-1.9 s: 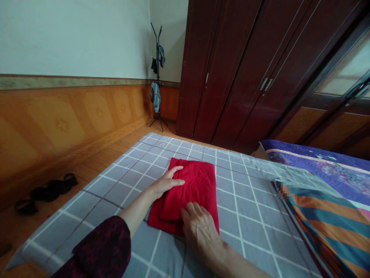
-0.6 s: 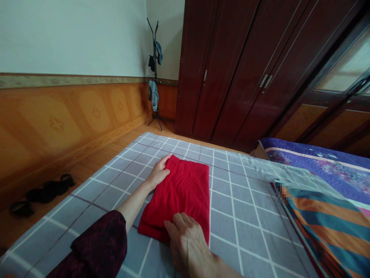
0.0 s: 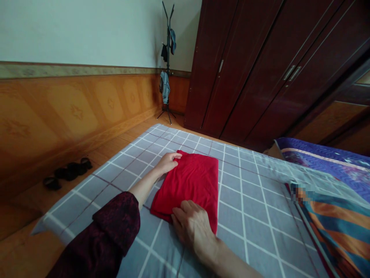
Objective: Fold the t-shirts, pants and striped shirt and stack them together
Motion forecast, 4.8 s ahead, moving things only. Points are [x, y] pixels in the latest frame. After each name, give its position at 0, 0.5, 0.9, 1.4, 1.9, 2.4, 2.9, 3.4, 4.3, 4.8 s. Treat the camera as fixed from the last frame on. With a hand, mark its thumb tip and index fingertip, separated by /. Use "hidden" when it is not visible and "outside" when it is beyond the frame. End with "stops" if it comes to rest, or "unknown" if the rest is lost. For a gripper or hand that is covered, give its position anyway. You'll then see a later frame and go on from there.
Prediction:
left hand: [176, 163]/[183, 155] [174, 161]/[182, 155] [189, 170]/[192, 161] [199, 181]/[202, 168] [199, 184]/[202, 170] [199, 185]/[201, 169] [207, 187]/[212, 176] [199, 173]/[201, 162] [222, 181]/[224, 169] [221, 169]/[219, 159]
right hand: [177, 214]/[177, 221] [176, 221]/[173, 221] [179, 220]/[176, 224] [176, 223]/[176, 225] [194, 239]/[200, 239] [192, 206]/[190, 203] [194, 229]/[189, 203] [188, 237]/[189, 204] stops

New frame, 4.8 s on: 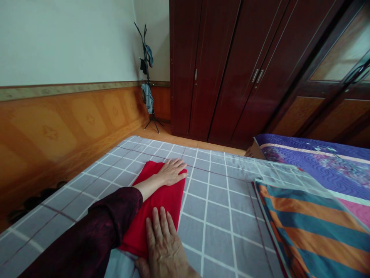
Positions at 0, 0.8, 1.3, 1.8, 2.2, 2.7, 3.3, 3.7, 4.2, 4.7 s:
left hand: [187, 175]/[188, 165] [189, 174]/[190, 164] [174, 177]/[175, 165] [166, 183]/[170, 170] [156, 190]/[160, 175] [153, 200]/[158, 182] [137, 195]/[140, 179] [147, 222]/[155, 201] [131, 217]/[134, 196] [123, 212]/[126, 194]
right hand: [137, 263]/[144, 220] [137, 262]/[145, 221] [134, 265]/[145, 222] [134, 264]/[145, 224] [134, 266]/[146, 224] [133, 267]/[151, 221] [134, 271]/[152, 220] [132, 274]/[151, 222] [131, 277]/[146, 228] outside/[133, 243]

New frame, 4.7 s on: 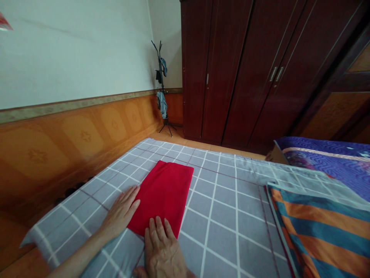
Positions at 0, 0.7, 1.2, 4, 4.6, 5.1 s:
red t-shirt: [162, 195] [161, 197] [160, 198] [282, 260] outside outside
left hand: [137, 202]/[140, 187] [133, 196]/[133, 197] [135, 196]/[132, 200] [237, 186]/[226, 182] [305, 193]/[301, 183] outside
right hand: [132, 270]/[144, 228] [160, 239]/[160, 242] [168, 236]/[167, 242] outside unknown

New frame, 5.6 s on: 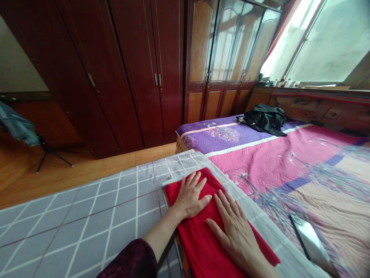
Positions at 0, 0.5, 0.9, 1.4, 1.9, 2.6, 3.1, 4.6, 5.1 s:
red t-shirt: [212, 224] [208, 221] [210, 219] [209, 219] [211, 218] [214, 220] [212, 227] [210, 218] [187, 216]
folded clothes stack with orange striped shirt: [182, 256] [182, 256] [182, 256] [182, 256] [182, 256] [182, 256] [182, 256] [199, 245] [177, 219]
left hand: [210, 197]/[207, 179] [207, 188]/[201, 173] [209, 185]/[206, 172] [230, 185]/[222, 178] [209, 174]/[203, 168] [205, 194]/[197, 177] [184, 218]/[173, 193] [194, 226]/[189, 218] [178, 236]/[184, 212]
right hand: [208, 220]/[213, 196] [215, 215]/[225, 195] [217, 214]/[231, 196] [218, 216]/[230, 197] [218, 213]/[230, 197] [230, 263]/[239, 232] unknown

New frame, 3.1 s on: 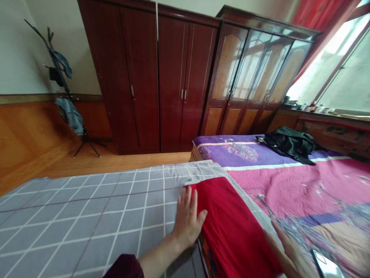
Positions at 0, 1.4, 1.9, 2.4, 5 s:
red t-shirt: [230, 225] [228, 218] [213, 206] [133, 226] [83, 213]
folded clothes stack with orange striped shirt: [207, 256] [209, 250] [190, 221] outside [52, 271]
left hand: [205, 212]/[197, 192] [215, 219]/[210, 214] [207, 217]/[208, 205] [98, 244]/[119, 214] [39, 209]/[45, 210]

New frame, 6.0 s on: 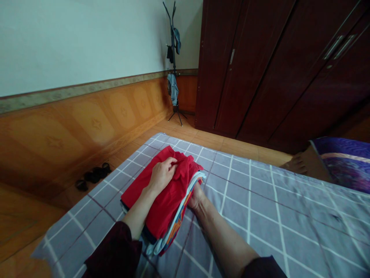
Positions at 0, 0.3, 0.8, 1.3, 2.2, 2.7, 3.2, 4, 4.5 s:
red t-shirt: [182, 218] [182, 218] [182, 218] [184, 216] [182, 218] [183, 217] [183, 218] [187, 210] [187, 208]
folded clothes stack with orange striped shirt: [177, 219] [177, 219] [177, 220] [178, 218] [177, 217] [177, 217] [177, 219] [181, 209] [181, 207]
red pants: [160, 193] [160, 192] [161, 192] [163, 193] hidden hidden [98, 212] [123, 194] [126, 191]
navy blue garment: [148, 234] [149, 236] [149, 236] [150, 236] [164, 192] [161, 192] [162, 192] [176, 192] [176, 190]

